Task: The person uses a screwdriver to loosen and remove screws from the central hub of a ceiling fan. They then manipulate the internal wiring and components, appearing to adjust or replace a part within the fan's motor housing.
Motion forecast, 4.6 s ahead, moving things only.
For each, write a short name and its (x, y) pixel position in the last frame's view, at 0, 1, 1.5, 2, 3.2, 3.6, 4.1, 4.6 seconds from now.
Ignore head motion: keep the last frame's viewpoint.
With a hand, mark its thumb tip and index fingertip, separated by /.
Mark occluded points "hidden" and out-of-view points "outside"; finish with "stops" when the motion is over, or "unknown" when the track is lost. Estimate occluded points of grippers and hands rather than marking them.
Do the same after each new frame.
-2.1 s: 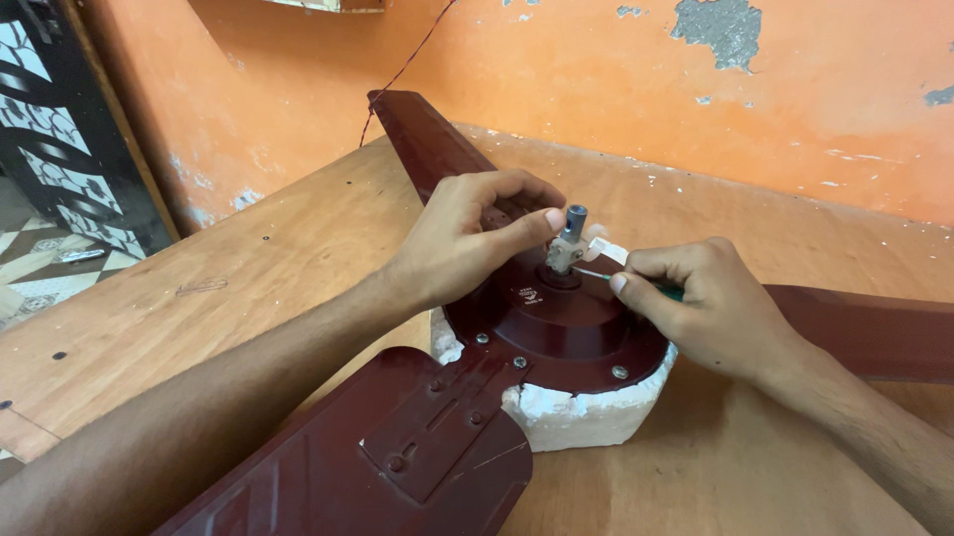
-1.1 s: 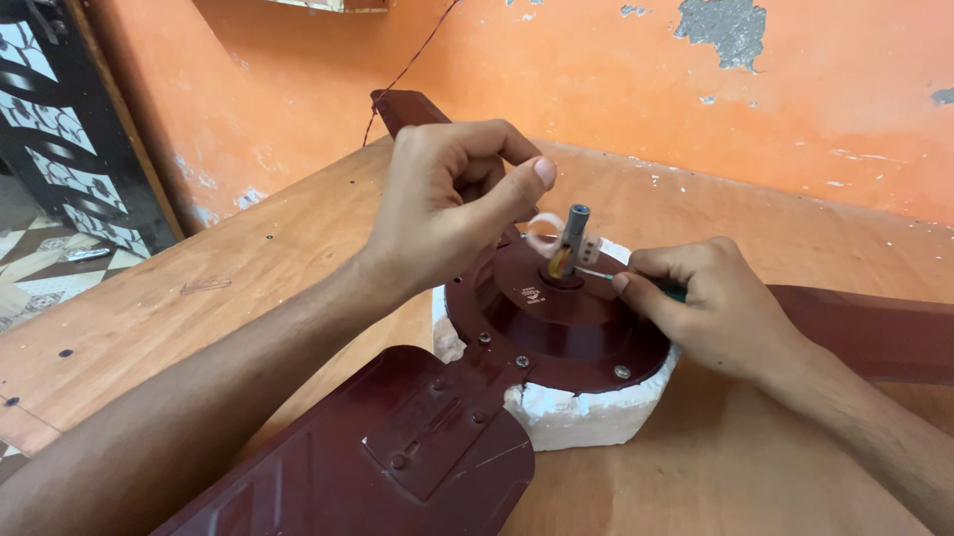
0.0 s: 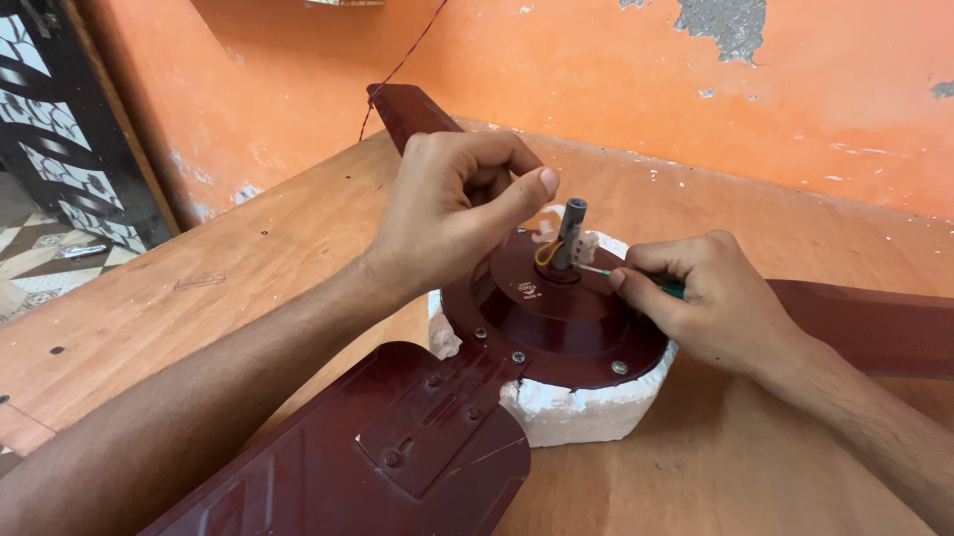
left hand: (545, 172)/(534, 195) (557, 219)/(564, 200) (571, 215)/(590, 202) (584, 221)/(572, 177) (557, 213)/(547, 195) (590, 255)/(559, 197) (525, 211)/(526, 168) (507, 205)/(517, 183)

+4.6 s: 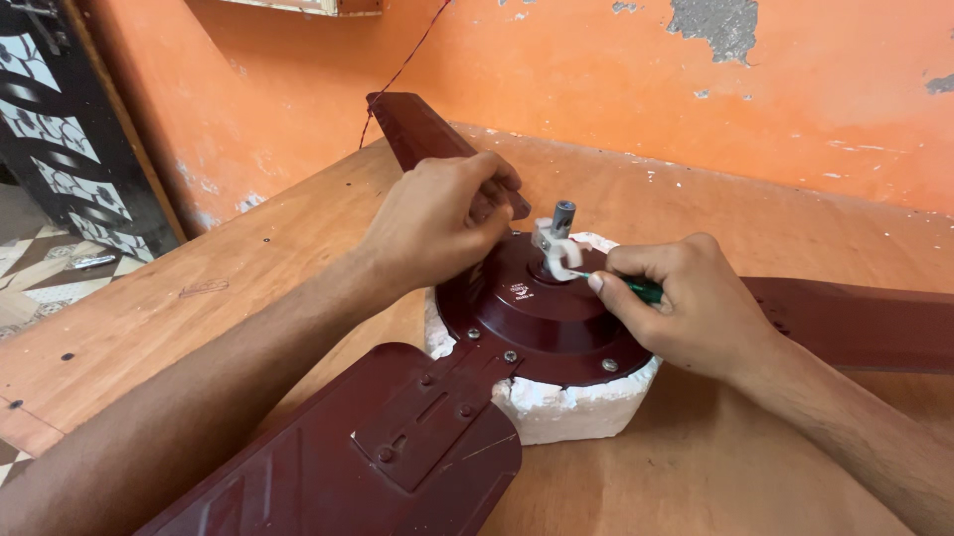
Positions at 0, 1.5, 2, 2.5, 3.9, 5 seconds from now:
left hand: (498, 210)/(508, 188) (535, 219)/(551, 210) (535, 220)/(551, 212) (534, 220)/(550, 209) (528, 182)/(501, 231) (527, 199)/(519, 203)
right hand: (603, 281)/(610, 296) (608, 281)/(618, 295) (617, 282)/(622, 278) (611, 285)/(614, 280) (608, 282)/(626, 285) (613, 281)/(629, 282)

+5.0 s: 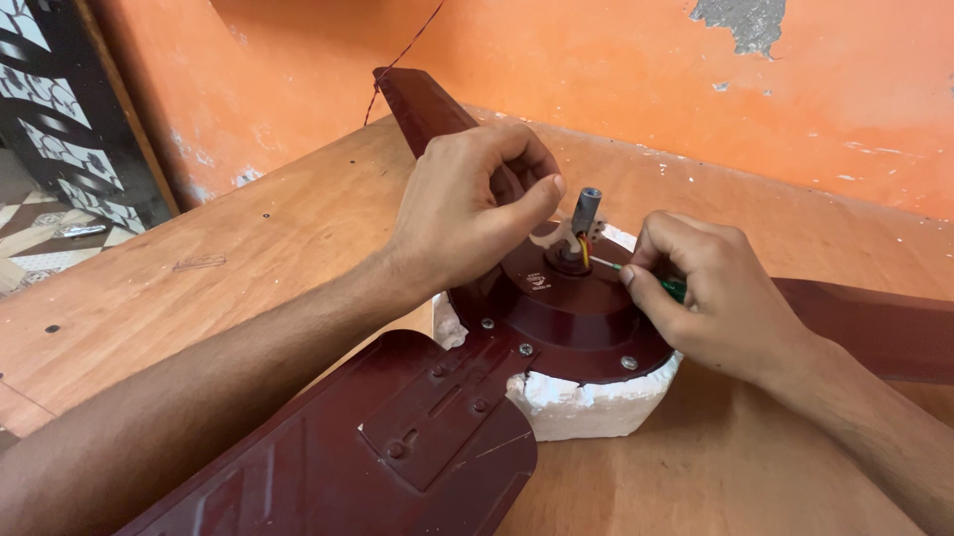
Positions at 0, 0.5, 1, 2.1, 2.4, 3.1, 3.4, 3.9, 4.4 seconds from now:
left hand: (552, 182)/(543, 186) (563, 196)/(546, 201) (575, 208)/(566, 208) (564, 182)/(536, 224) (564, 183)/(537, 223) (558, 216)/(579, 191) (573, 228)/(571, 204) (551, 196)/(559, 188) (544, 225)/(623, 198)

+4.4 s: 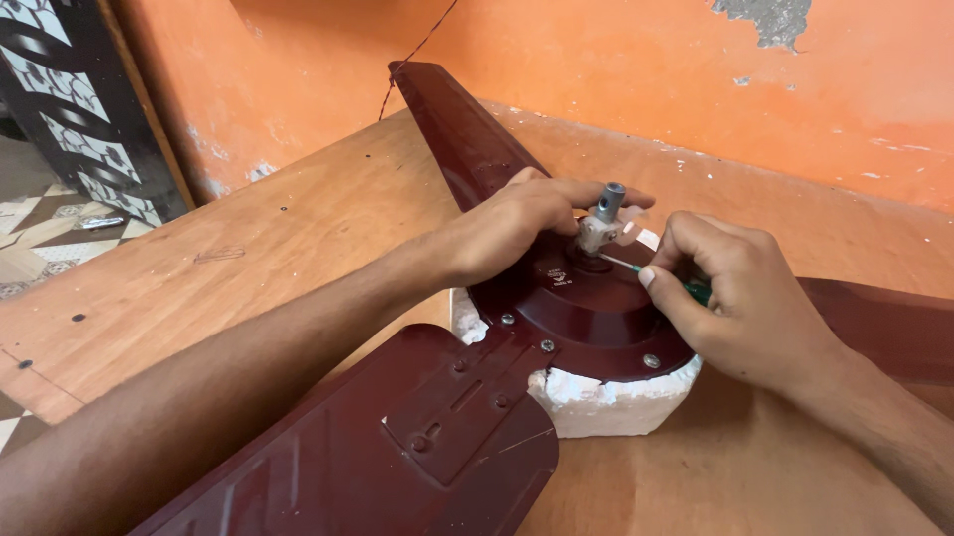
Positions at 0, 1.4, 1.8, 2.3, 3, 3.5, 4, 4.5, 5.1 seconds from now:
left hand: (565, 220)/(645, 194) (628, 124)/(563, 213) (615, 152)/(557, 223) (608, 151)/(556, 219) (600, 155)/(550, 221) (602, 159)/(550, 223) (603, 162)/(555, 222) (597, 166)/(545, 223) (591, 195)/(573, 167)

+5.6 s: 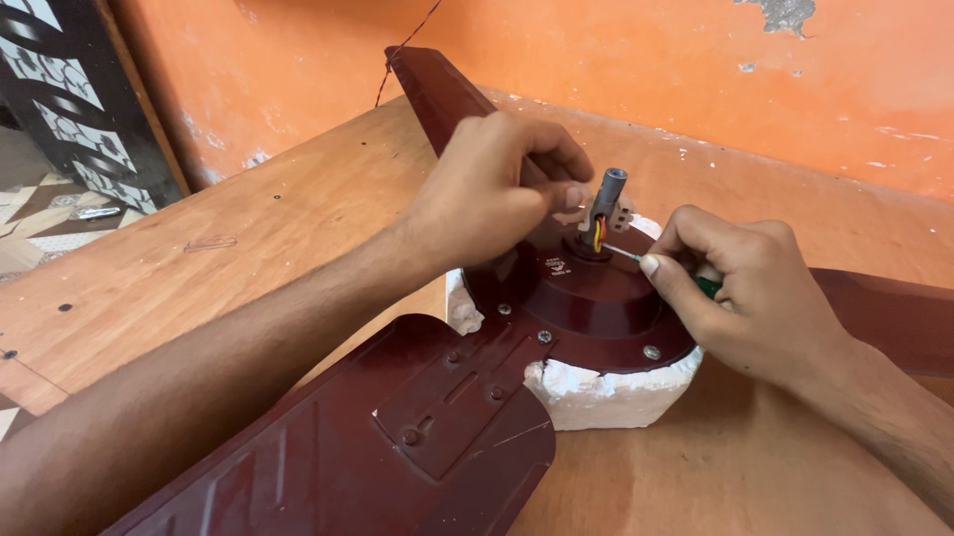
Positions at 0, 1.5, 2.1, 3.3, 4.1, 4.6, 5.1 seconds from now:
green-handled screwdriver: (669, 271) (668, 270) (669, 270) (667, 271) (667, 270) (683, 277) (735, 221)
left hand: (578, 186)/(582, 171) (574, 150)/(530, 210) (571, 155)/(532, 214) (576, 158)/(542, 214) (575, 187)/(574, 167) (588, 204)/(593, 183) (561, 186)/(574, 163)
right hand: (655, 263)/(664, 274) (653, 261)/(674, 271) (649, 260)/(672, 272) (647, 262)/(670, 276) (648, 262)/(665, 273) (669, 274)/(688, 288) (730, 217)/(727, 216)

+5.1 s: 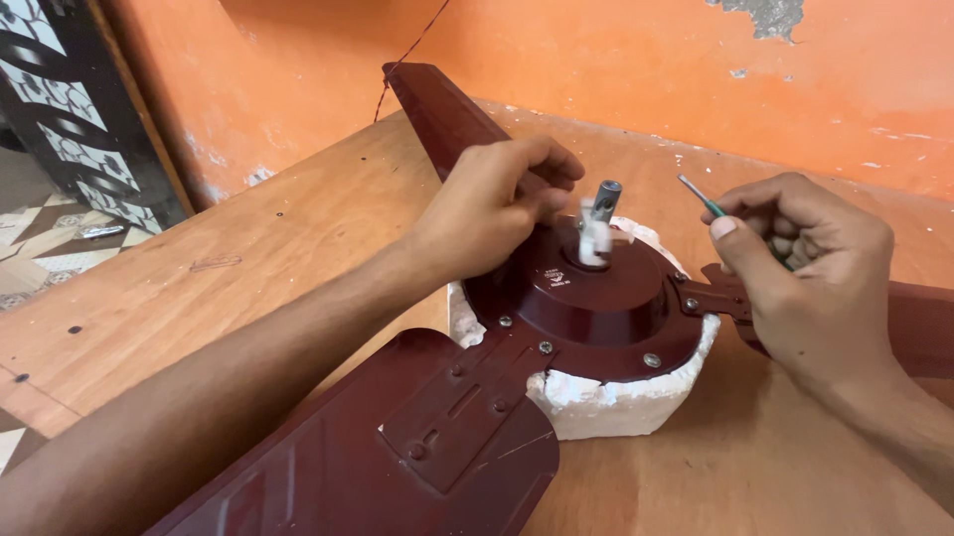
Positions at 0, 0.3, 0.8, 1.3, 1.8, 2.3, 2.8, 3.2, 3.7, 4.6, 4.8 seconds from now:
green-handled screwdriver: (730, 225) (720, 231) (722, 232) (703, 233) (696, 229) (687, 234) (692, 231) (726, 198) (719, 167) (699, 214) (700, 220)
left hand: (559, 194)/(571, 172) (545, 185)/(590, 191) (507, 110)/(467, 197) (552, 148)/(506, 220) (565, 155)/(513, 222) (565, 157)/(515, 221) (563, 162)/(514, 226) (561, 166)/(524, 224) (567, 170)/(527, 229) stops
right hand: (725, 222)/(722, 220) (720, 225)/(699, 239) (713, 225)/(702, 230) (687, 215)/(689, 216) (680, 216)/(683, 222) (676, 222)/(677, 230) (675, 216)/(683, 230) (731, 189)/(721, 189) (715, 167)/(694, 158) (676, 197)/(692, 203) (676, 197)/(690, 205)

